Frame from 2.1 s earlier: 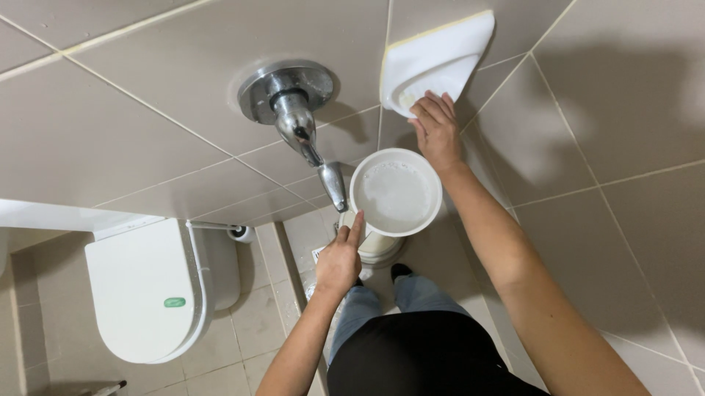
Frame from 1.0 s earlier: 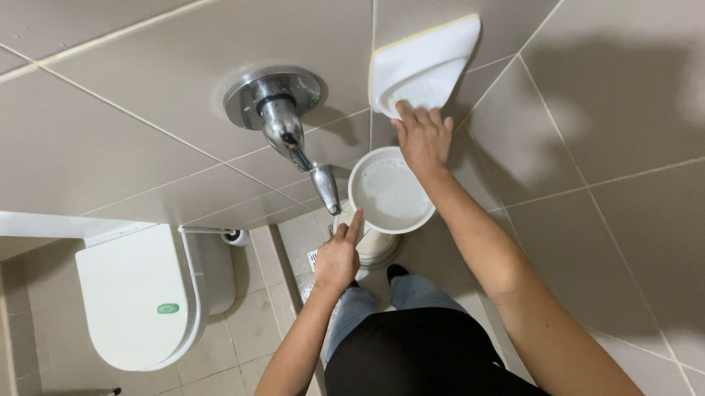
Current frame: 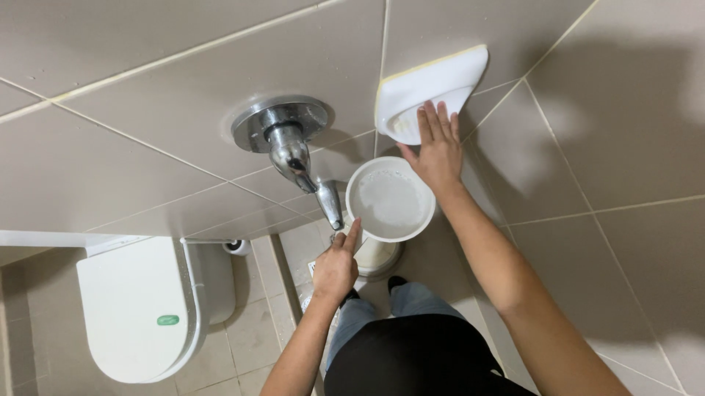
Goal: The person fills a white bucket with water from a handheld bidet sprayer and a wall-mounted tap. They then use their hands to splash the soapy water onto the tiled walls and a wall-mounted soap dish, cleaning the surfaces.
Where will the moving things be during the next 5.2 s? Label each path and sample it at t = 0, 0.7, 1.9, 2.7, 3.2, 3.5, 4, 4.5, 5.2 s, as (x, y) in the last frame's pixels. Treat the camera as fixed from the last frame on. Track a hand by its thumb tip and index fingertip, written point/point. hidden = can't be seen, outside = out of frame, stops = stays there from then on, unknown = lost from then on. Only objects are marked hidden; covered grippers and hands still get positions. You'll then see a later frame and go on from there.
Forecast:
right hand: (398, 143)/(419, 111) (390, 165)/(394, 131) (362, 146)/(374, 101) (441, 71)/(463, 45) (440, 85)/(467, 54) (402, 111)/(426, 67) (390, 151)/(380, 125) (393, 139)/(383, 115) (432, 117)/(463, 92)

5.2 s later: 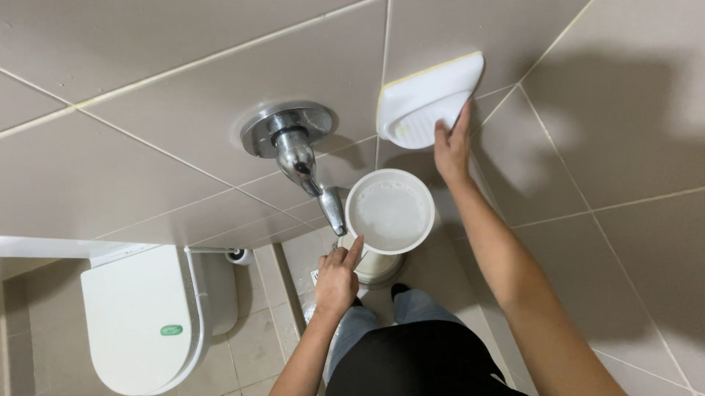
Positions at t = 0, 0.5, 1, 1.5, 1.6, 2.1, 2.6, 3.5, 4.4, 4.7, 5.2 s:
right hand: (435, 125)/(466, 101) (465, 128)/(449, 129) (456, 144)/(444, 139) (380, 220)/(373, 214) (374, 229)/(371, 213) (394, 133)/(393, 107) (389, 139)/(403, 102) (418, 153)/(436, 127) (401, 181)/(412, 159) (389, 225)/(387, 209) (398, 188)/(397, 167)

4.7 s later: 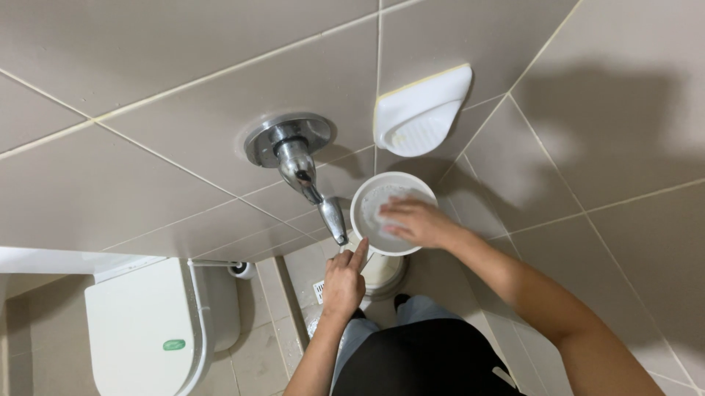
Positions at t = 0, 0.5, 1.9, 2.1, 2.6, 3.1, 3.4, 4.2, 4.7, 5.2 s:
white plastic water dipper: (393, 213) (397, 216) (391, 218) (391, 218) (391, 220) (385, 219) (384, 218) (387, 223) (386, 224) (382, 232)
left hand: (354, 277)/(366, 240) (355, 279)/(367, 242) (353, 282)/(362, 244) (353, 282)/(362, 244) (350, 287)/(359, 245) (346, 286)/(353, 245) (346, 287)/(352, 245) (350, 291)/(356, 250) (360, 295)/(360, 255) (363, 306)/(359, 265)
right hand: (388, 227)/(385, 211) (395, 189)/(393, 169) (410, 164)/(420, 153) (425, 147)/(431, 141) (393, 133)/(418, 88) (369, 161)/(366, 121) (392, 136)/(422, 88) (401, 157)/(421, 122) (401, 177)/(405, 162) (425, 145)/(416, 108)

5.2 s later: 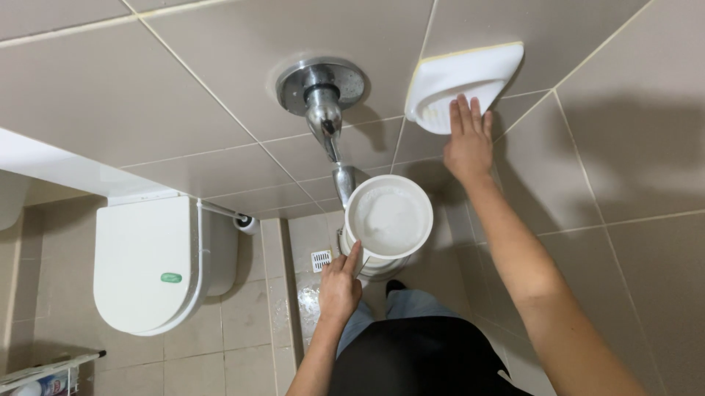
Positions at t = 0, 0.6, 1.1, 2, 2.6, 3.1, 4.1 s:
white plastic water dipper: (389, 217) (387, 217) (361, 224) (278, 254) (277, 241) (288, 241) (293, 242)
left hand: (352, 283)/(358, 243) (356, 285)/(357, 245) (332, 291)/(333, 252) (259, 320)/(256, 283) (249, 307)/(251, 270) (260, 304)/(262, 267) (258, 303)/(265, 264)
right hand: (453, 143)/(454, 103) (395, 193)/(390, 178) (356, 228)/(361, 208) (248, 156)/(232, 146) (299, 237)/(298, 236) (236, 121)/(237, 89) (227, 124)/(233, 98)

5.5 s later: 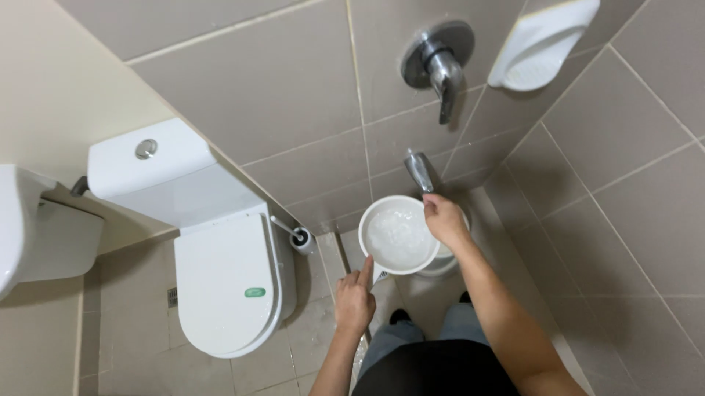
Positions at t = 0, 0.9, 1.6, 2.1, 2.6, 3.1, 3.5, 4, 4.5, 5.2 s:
white plastic water dipper: (399, 234) (458, 237) (509, 244) (530, 242) (551, 251) (532, 268) (540, 277) (537, 303) (582, 318) (589, 344)
left hand: (361, 296)/(368, 257) (414, 283)/(425, 251) (456, 281)/(473, 250) (470, 273)/(493, 244) (483, 270)/(511, 246) (463, 272)/(493, 256) (470, 273)/(502, 261) (466, 284)/(501, 280) (502, 294)/(545, 290) (517, 310)/(555, 313)
right hand: (430, 208)/(426, 198) (540, 106)/(529, 88) (556, 188)/(552, 181) (617, 200)/(607, 190) (528, 257)/(526, 256) outside (549, 276)/(532, 271) (554, 302)/(547, 291) (667, 324)/(656, 312) outside

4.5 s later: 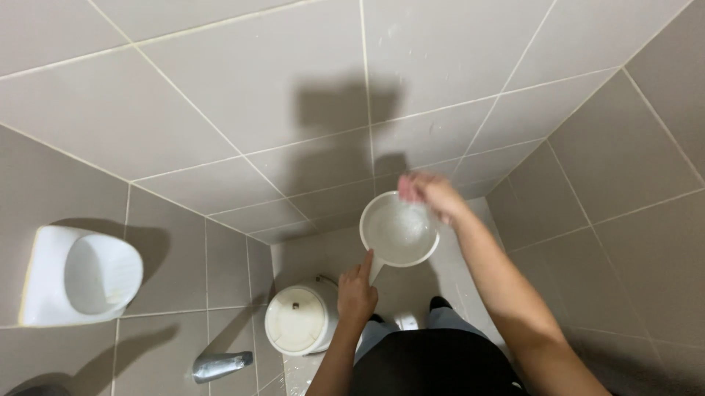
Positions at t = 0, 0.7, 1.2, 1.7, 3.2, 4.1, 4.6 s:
white plastic water dipper: (399, 229) (422, 226) (422, 211) (420, 221) (423, 202) (477, 216) (467, 233)
left hand: (364, 289)/(368, 251) (382, 276)/(391, 243) (382, 267)/(391, 230) (379, 272)/(389, 237) (379, 258)/(393, 220) (443, 234)/(449, 229) (436, 253)/(439, 250)
right hand: (412, 182)/(402, 179) outside (425, 196)/(423, 201) (446, 85)/(429, 68) (449, 189)/(450, 182) (513, 241)/(517, 222) (504, 251)/(513, 234)

